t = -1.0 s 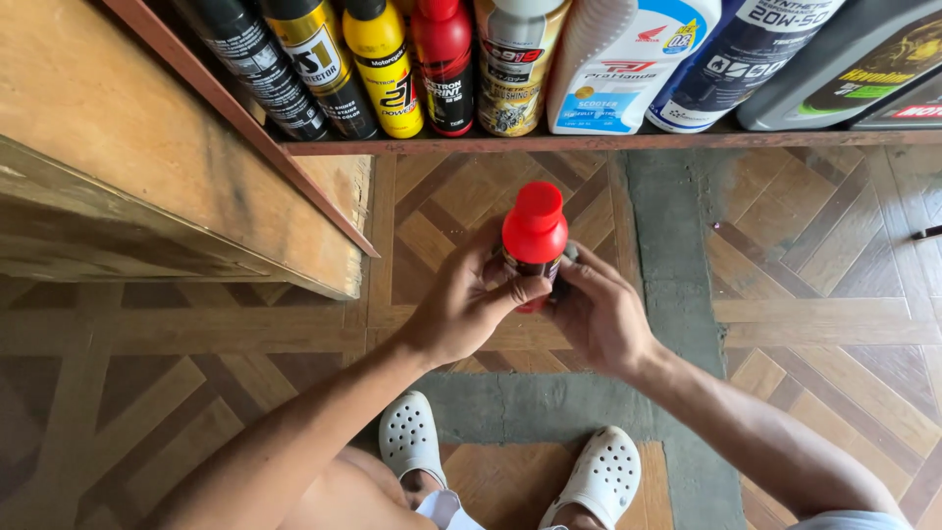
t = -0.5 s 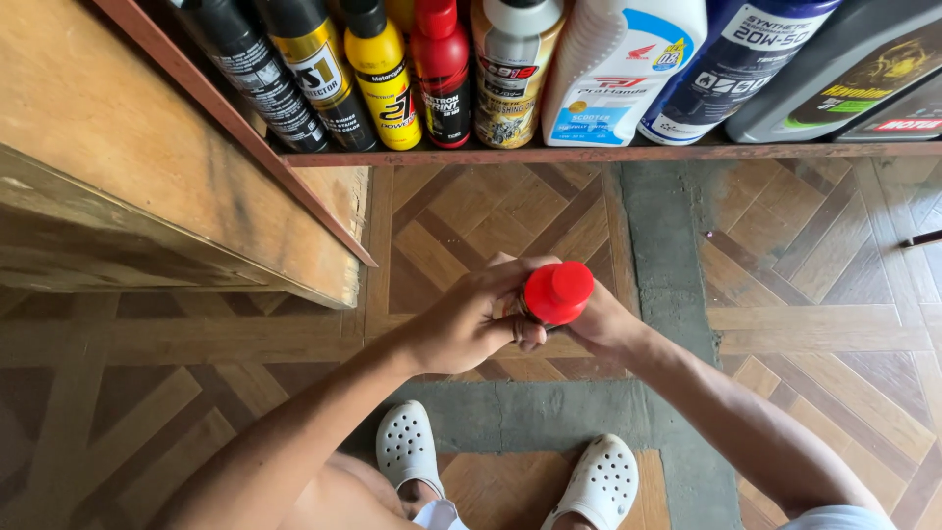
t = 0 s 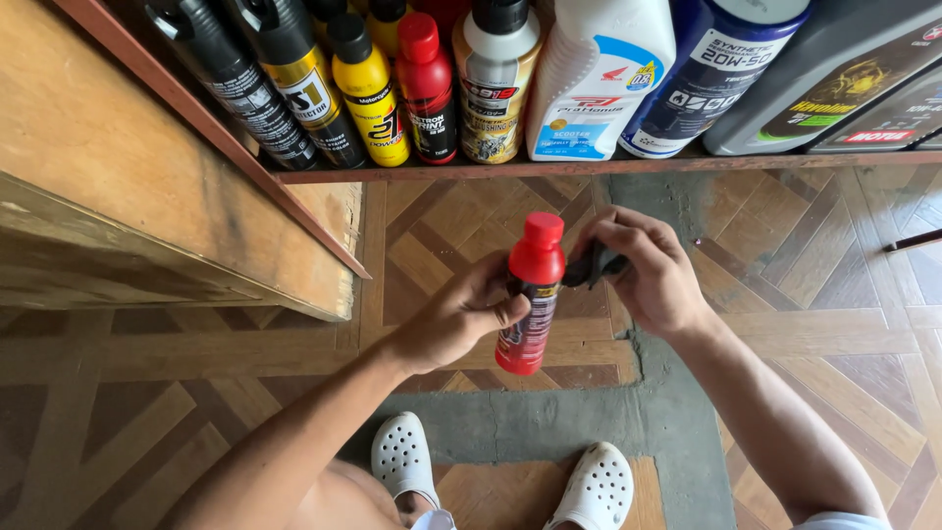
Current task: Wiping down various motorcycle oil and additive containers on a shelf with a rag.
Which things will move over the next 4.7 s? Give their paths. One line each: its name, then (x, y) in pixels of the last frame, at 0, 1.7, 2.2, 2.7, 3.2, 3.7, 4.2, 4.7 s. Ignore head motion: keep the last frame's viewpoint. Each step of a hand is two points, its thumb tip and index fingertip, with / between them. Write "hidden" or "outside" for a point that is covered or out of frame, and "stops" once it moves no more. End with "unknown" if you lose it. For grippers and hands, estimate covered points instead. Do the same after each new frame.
small red additive bottle: (531, 294) outside outside outside outside outside outside hidden
dark rag: (592, 265) hidden hidden hidden hidden hidden outside outside
left hand: (537, 309)/(549, 271) outside outside outside outside outside outside (751, 212)/(786, 201)
right hand: (606, 224)/(581, 237) outside outside outside outside outside outside outside

